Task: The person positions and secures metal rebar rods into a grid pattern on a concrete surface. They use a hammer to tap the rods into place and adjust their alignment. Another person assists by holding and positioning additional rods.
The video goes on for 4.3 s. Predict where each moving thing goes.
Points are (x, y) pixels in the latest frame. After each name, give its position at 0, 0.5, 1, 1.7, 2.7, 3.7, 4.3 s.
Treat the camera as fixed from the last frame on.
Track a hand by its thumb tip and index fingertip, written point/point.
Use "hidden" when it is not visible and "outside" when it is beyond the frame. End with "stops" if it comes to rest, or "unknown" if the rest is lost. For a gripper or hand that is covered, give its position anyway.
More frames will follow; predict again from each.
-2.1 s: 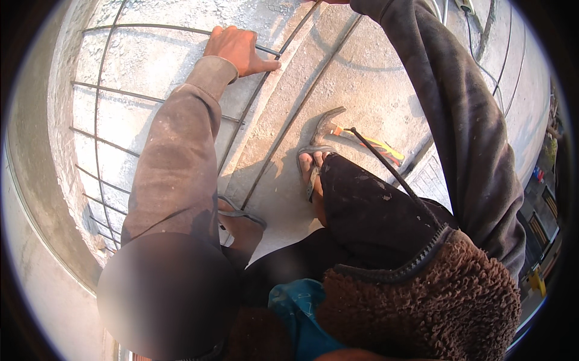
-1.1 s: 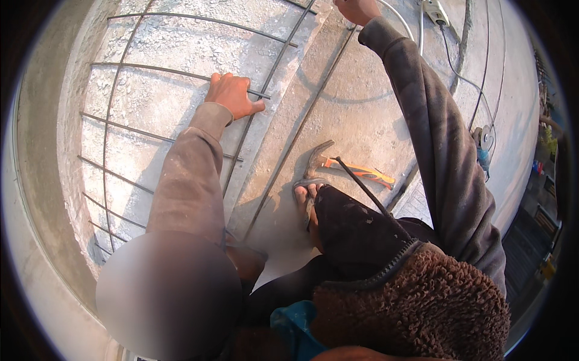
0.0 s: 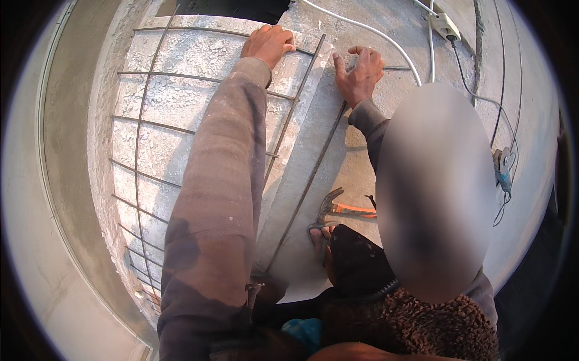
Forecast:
claw hammer with orange handle: (355, 210) (355, 210) (355, 210) (360, 211) (315, 140) (273, 154) (272, 217)
left hand: (295, 48)/(289, 44) (305, 51)/(284, 39) (320, 62)/(285, 45) (313, 56)/(287, 35) (265, 190)/(227, 152) (221, 214)/(195, 192) (222, 297)/(199, 289)
right hand: (336, 57)/(353, 51) (315, 67)/(342, 56) (321, 63)/(343, 51) (366, 216)/(366, 210) (316, 113)/(316, 121) (287, 161)/(286, 138) (283, 204)/(279, 196)

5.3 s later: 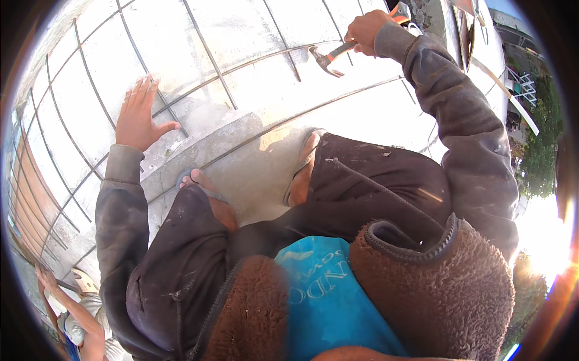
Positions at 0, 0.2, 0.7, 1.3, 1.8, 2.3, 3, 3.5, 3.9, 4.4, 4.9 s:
claw hammer with orange handle: (355, 41) (361, 77) (346, 59) (257, 98) (250, 95) (253, 78) (225, 25) (274, 71) (286, 76) (277, 76) (308, 45)
left hand: (172, 122)/(153, 80) (171, 125)/(150, 81) (154, 139)/(119, 110) (86, 153)/(83, 163) (99, 148)/(107, 152) (142, 116)/(115, 123) (188, 94)/(163, 53) (173, 89)/(168, 42) (170, 89)/(167, 37) (164, 92)/(167, 42) (162, 92)/(164, 44)
right hand: (366, 66)/(360, 57) (364, 75)/(361, 67) (347, 66)/(341, 55) (263, 102)/(254, 93) (247, 89)/(248, 81) (263, 93)/(262, 86) (240, 11)/(225, 19) (280, 61)/(275, 65) (290, 59)/(282, 63) (274, 52)/(265, 55) (310, 37)/(297, 36)

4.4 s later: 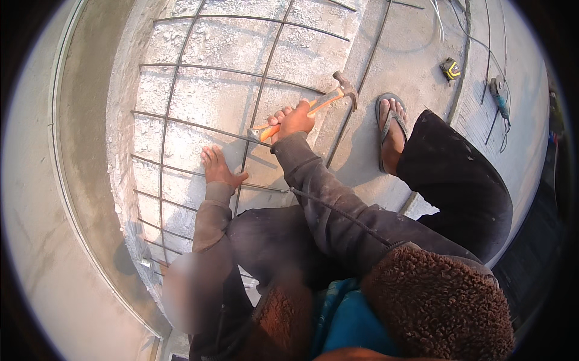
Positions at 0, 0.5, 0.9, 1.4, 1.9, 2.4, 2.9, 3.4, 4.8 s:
claw hammer with orange handle: (303, 111) (296, 73) (296, 13) (285, 15) (268, 99) (244, 103) (271, 74) (290, 15) (274, 105)
left hand: (245, 173)/(213, 146) (243, 174)/(212, 148) (245, 178)/(214, 151) (243, 179)/(214, 152) (238, 173)/(214, 147) (233, 171)/(214, 147) (231, 172)/(212, 148) (231, 173)/(210, 148) (224, 167)/(210, 143)
right hand: (283, 97)/(280, 106) (290, 66)/(282, 75) (313, 7)/(297, 12) (299, 7)/(286, 16) (273, 92)/(262, 110) (257, 90)/(248, 110) (273, 66)/(264, 83) (307, 6)/(293, 14) (261, 94)/(249, 112)

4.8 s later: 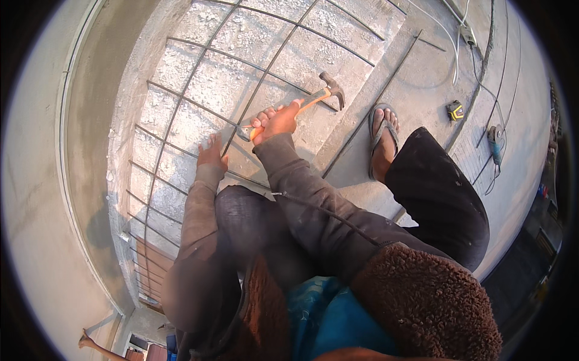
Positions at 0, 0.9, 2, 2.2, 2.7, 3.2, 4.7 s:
claw hammer with orange handle: (291, 111) (331, 33) (308, 93) (285, 105) (285, 83) (278, 130) (208, 201)
left hand: (225, 158)/(216, 132) (246, 66)/(215, 62) (266, 95)/(218, 78) (266, 97)/(219, 77) (263, 93)/(221, 84) (292, 125)/(271, 135) (240, 202)/(222, 211)
right hand: (281, 97)/(267, 111) (347, 26)/(330, 31) (319, 83)/(303, 93) (300, 90)/(285, 101) (277, 82)/(285, 98) (290, 131)/(286, 108) (221, 198)/(213, 180)

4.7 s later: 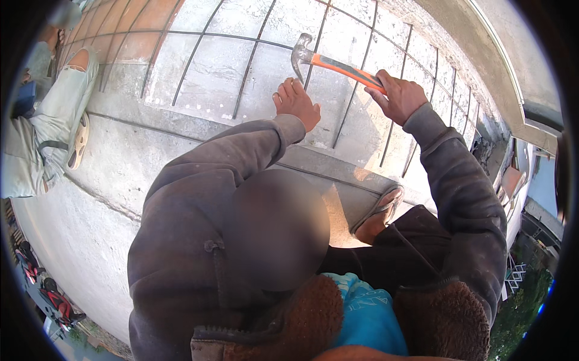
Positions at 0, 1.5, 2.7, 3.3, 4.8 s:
claw hammer with orange handle: (353, 73) (302, 50) (374, 119) (390, 105) (439, 165)
left hand: (311, 104)/(295, 81) (200, 67)/(181, 64) (304, 46)/(287, 40) (303, 47)/(299, 53) (301, 44)/(294, 53)
right hand: (373, 93)/(385, 86) (311, 64)/(326, 54) (388, 130)/(399, 120) (394, 125)/(405, 121) (448, 170)/(458, 164)

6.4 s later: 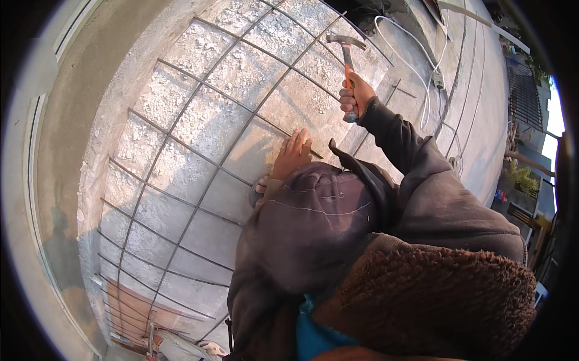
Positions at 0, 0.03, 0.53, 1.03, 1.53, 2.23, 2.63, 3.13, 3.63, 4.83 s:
claw hammer with orange handle: (349, 76) (355, 81) (202, 162) (192, 232) (201, 244) (216, 321) (208, 327) (216, 325) (235, 258) (299, 258)
left hand: (309, 156)/(308, 140) (308, 155)/(307, 140) (205, 153)/(205, 145) (177, 230)/(187, 228) (189, 244)/(201, 239) (206, 326)/(218, 321) (204, 336)/(199, 325) (214, 332)/(202, 311) (265, 296)/(256, 288) (224, 292)/(225, 281)
right hand: (345, 66)/(346, 83) (346, 68)/(350, 86) (242, 185)/(240, 176) (288, 189)/(284, 183) (277, 189)/(273, 183) (275, 166)/(274, 158) (129, 309)/(140, 292) (245, 339)/(228, 316) (257, 268)/(249, 254) (314, 255)/(301, 256)

